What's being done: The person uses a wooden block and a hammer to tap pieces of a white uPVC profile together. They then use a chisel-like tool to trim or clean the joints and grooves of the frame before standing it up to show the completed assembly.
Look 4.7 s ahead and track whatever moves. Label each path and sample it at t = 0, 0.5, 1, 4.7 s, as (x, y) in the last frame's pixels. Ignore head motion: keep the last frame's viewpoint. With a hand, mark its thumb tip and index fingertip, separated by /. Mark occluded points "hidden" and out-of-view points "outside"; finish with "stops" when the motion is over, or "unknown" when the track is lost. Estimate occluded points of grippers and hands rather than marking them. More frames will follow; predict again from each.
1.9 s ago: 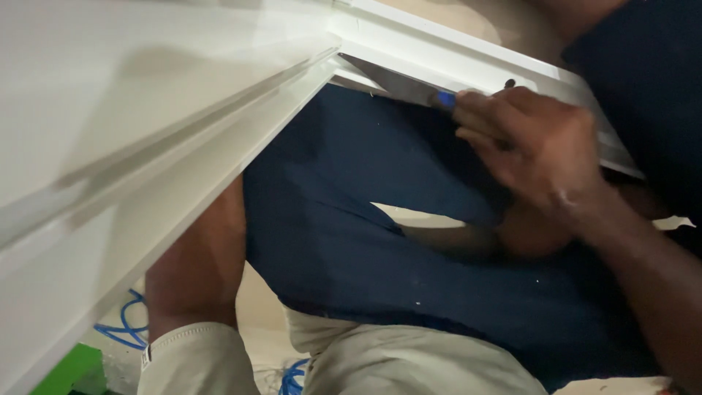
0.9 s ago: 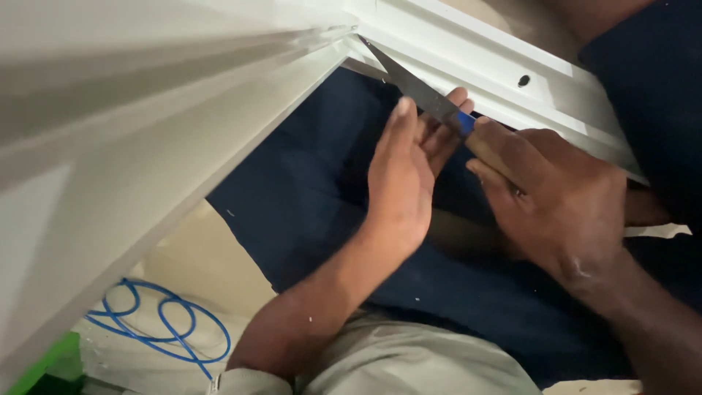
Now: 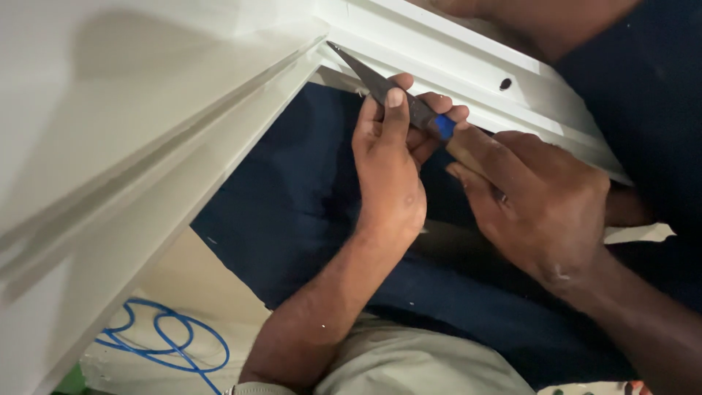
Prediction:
chisel knife with wooden handle and blue collar: (438, 122) (436, 123) (430, 115) (413, 105)
white uPVC window frame: (236, 88) (236, 88) (236, 88) (219, 14)
left hand: (392, 92)/(413, 80) (389, 93)/(409, 80) (391, 86)/(409, 74) outside
right hand: (453, 168)/(462, 126) (455, 170)/(462, 129) (449, 170)/(458, 124) (425, 150)/(441, 112)

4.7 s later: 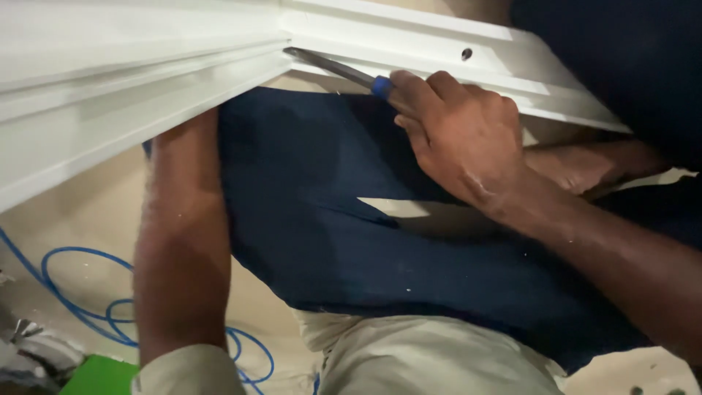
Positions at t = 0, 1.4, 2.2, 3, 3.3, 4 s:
chisel knife with wooden handle and blue collar: (375, 84) (368, 82) (376, 80) (392, 60) (403, 56) (410, 64)
white uPVC window frame: (203, 60) (205, 57) (171, 60) (148, 129) (169, 123) (168, 126)
right hand: (399, 122)/(400, 83) (405, 117)/(375, 78) (448, 128)/(389, 81) (448, 92)/(410, 44) (445, 90)/(423, 37) (455, 101)/(429, 51)

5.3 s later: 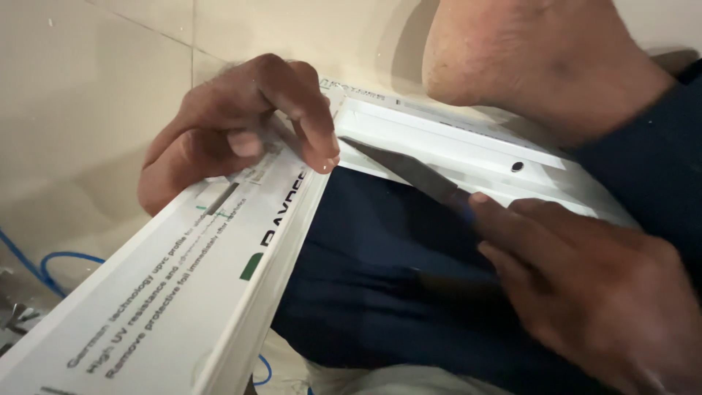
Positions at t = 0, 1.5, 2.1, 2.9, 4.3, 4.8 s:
chisel knife with wooden handle and blue collar: (458, 202) (453, 180) (453, 177) (440, 160) (417, 176) (431, 163)
white uPVC window frame: (241, 241) (240, 228) (265, 230) (229, 232) (221, 248) (195, 252)
left hand: (238, 142)/(288, 125) (248, 97)/(317, 109) (247, 181)/(289, 143) (228, 102)/(299, 112) (192, 98)/(301, 128) (193, 115)/(276, 120)
right hand: (488, 258)/(481, 203) (486, 234)/(478, 188) (477, 221)/(471, 180) (471, 201)/(461, 152) (439, 236)/(446, 186) (460, 198)/(457, 161)

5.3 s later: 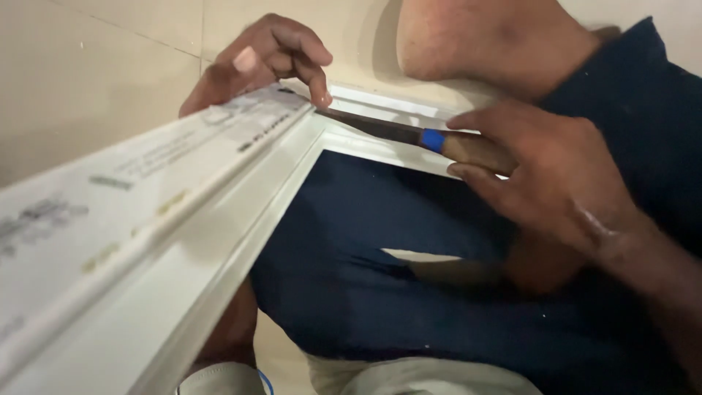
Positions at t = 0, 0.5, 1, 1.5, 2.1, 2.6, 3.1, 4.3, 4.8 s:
chisel knife with wooden handle and blue collar: (426, 138) (449, 130) (432, 140) (432, 145) (419, 130) (438, 141) (429, 138) (404, 116) (405, 151)
white uPVC window frame: (225, 181) (236, 156) (222, 181) (224, 189) (249, 180) (245, 194) (257, 199) (227, 173) (201, 190)
left hand: (244, 53)/(309, 68) (234, 38)/(308, 71) (232, 41)/(311, 64) (238, 63)/(312, 63) (235, 104)/(279, 65) (234, 88)/(306, 80) (243, 121)/(305, 82) (232, 89)/(289, 87) (224, 31)/(300, 42)
right hand: (454, 179)/(455, 125) (479, 172)/(473, 125) (466, 181)/(457, 148) (464, 177)/(457, 144) (457, 167)/(456, 141) (466, 173)/(465, 137) (456, 165)/(456, 132) (448, 158)/(424, 127) (437, 198)/(423, 154)

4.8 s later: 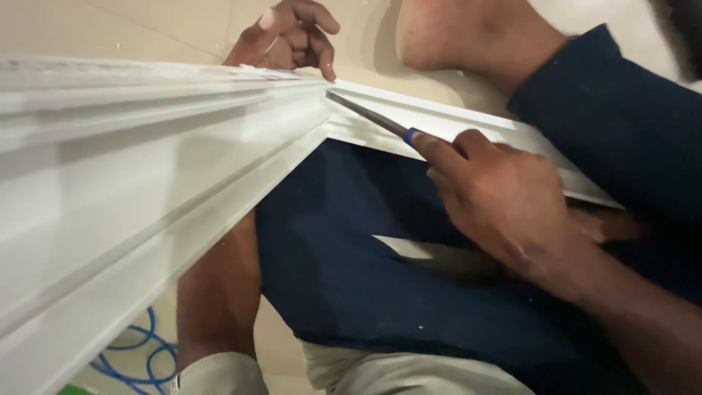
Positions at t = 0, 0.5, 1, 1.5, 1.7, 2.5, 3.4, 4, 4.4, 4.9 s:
chisel knife with wooden handle and blue collar: (406, 134) (417, 129) (403, 112) (410, 122) (413, 115) (416, 107) (416, 105) (406, 105) (406, 102) (412, 111)
white uPVC window frame: (230, 148) (230, 145) (237, 147) (245, 132) (256, 117) (265, 100) (271, 72) (199, 134) (200, 114) (200, 113)
left hand: (267, 13)/(323, 32) (259, 10)/(324, 32) (266, 11)/(341, 52) outside/(326, 40) outside/(329, 44) outside/(326, 36) outside/(329, 40) outside/(309, 30) outside/(306, 32) outside/(299, 18)
right hand: (432, 177)/(422, 137) (443, 170)/(435, 134) (428, 140)/(417, 113) (437, 162)/(424, 131) (441, 157)/(430, 124) (441, 142)/(442, 106) (468, 150)/(440, 106) (448, 122)/(423, 108) (435, 120)/(422, 94) (439, 132)/(446, 100)

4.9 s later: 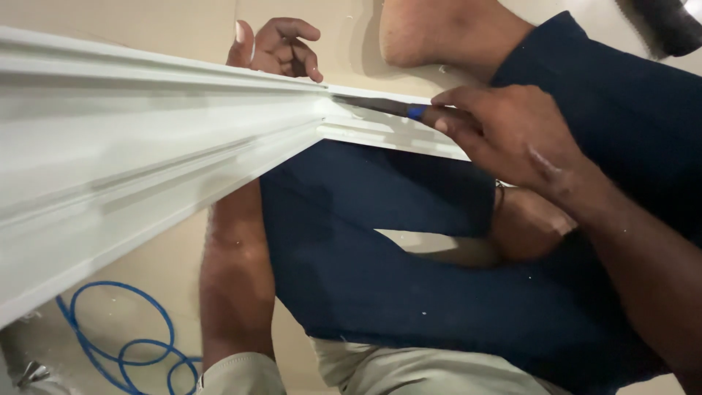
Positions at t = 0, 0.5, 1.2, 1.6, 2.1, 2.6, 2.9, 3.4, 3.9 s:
chisel knife with wooden handle and blue collar: (411, 111) (400, 104) (400, 108) (398, 101) (395, 107) (389, 112) (396, 113) (540, 98) hidden
white uPVC window frame: (230, 126) (251, 127) (225, 132) (240, 136) (234, 133) (244, 132) (230, 129) (192, 76) outside
left hand: (232, 26)/(309, 41) (256, 19)/(327, 50) (236, 18)/(316, 35) (248, 15)/(323, 47) (233, 17)/(312, 32) (247, 13)/(323, 42) (226, 27)/(292, 10) (220, 22)/outside outside
right hand: (437, 126)/(440, 99) (420, 133)/(425, 101) (423, 141)/(421, 111) (421, 129)/(413, 103) (420, 135)/(415, 106) (410, 144)/(405, 117) (422, 137)/(412, 114) (526, 165)/(532, 124) outside

